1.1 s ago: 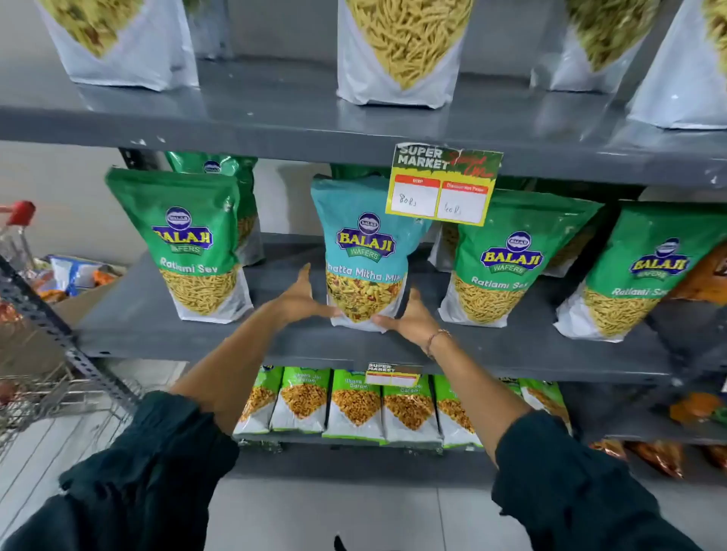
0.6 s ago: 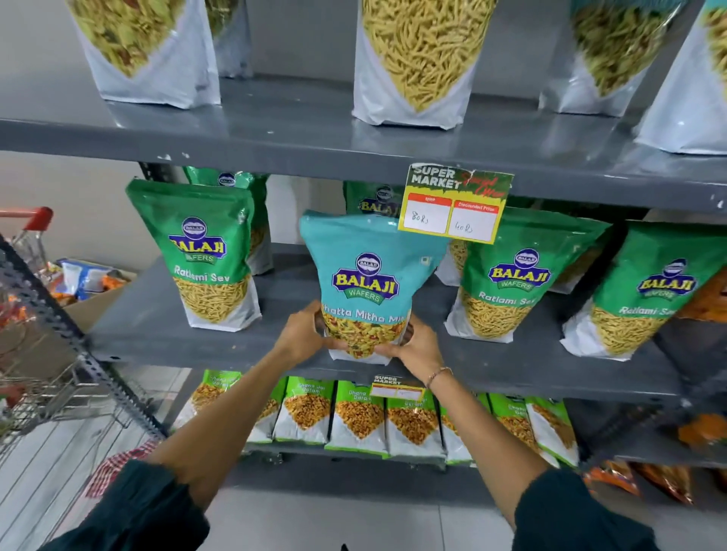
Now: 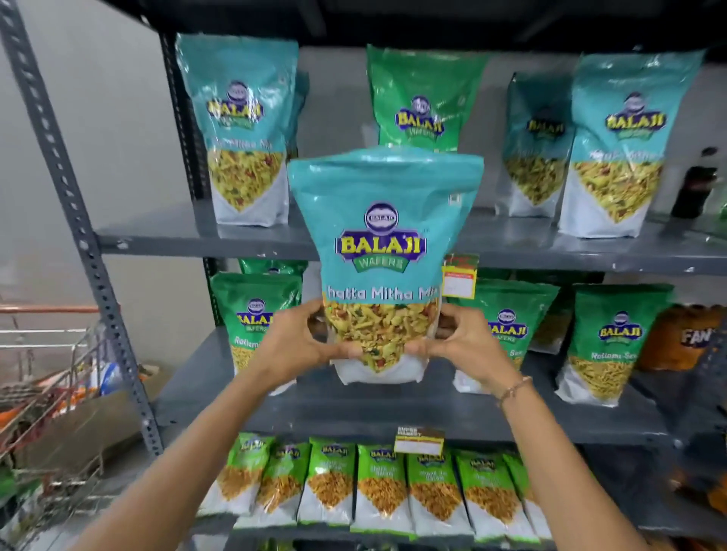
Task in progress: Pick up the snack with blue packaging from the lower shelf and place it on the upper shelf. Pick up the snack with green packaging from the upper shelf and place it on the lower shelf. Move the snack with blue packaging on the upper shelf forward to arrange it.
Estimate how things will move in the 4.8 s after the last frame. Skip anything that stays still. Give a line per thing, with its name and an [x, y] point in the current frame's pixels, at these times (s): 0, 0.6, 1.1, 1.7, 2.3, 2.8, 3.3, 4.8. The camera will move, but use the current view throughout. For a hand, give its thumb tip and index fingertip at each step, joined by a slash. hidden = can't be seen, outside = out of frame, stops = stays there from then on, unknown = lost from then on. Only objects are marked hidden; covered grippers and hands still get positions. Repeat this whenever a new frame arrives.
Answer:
blue Balaji Khatta Mitha Mix pouch: [383, 265] [352, 129] [345, 145] stops
green Balaji Ratlami Sev pouch: [420, 119] [420, 119] [420, 119] [455, 134] [517, 118] [468, 257] [391, 343] [394, 324]
left hand: [362, 355]/[347, 320] [345, 198]/[321, 197] [336, 189]/[306, 165] [447, 208]/[395, 187] [491, 174]/[442, 193] [437, 337]/[417, 301] [382, 393]/[363, 363] [394, 285]/[391, 285]
right hand: [404, 353]/[409, 322] [369, 199]/[385, 179] [419, 184]/[429, 178] [438, 197]/[452, 189] [504, 181]/[517, 177] [455, 344]/[468, 306] [389, 399]/[405, 374] [421, 283]/[422, 287]

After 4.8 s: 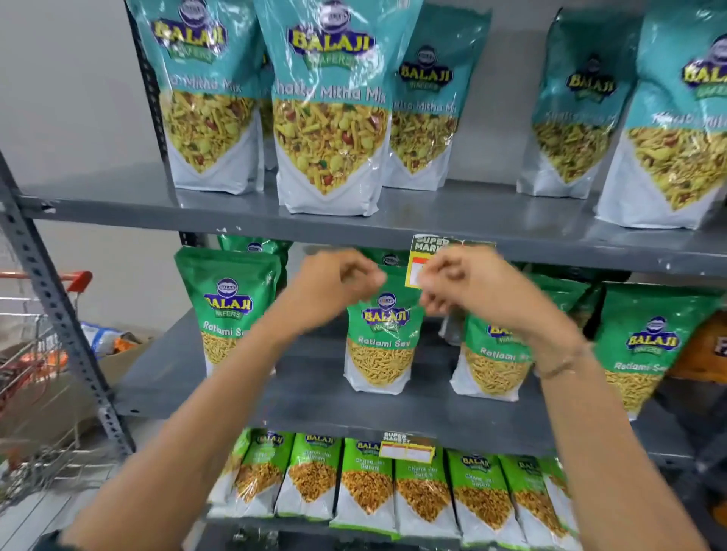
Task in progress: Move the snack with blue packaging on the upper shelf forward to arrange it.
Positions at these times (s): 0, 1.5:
blue Balaji Khatta Mitha Mix pouch: [332, 91] [427, 99]
left hand: [385, 280]/[381, 279] [410, 182]/[399, 168]
right hand: [419, 280]/[420, 286] [429, 179]/[442, 166]

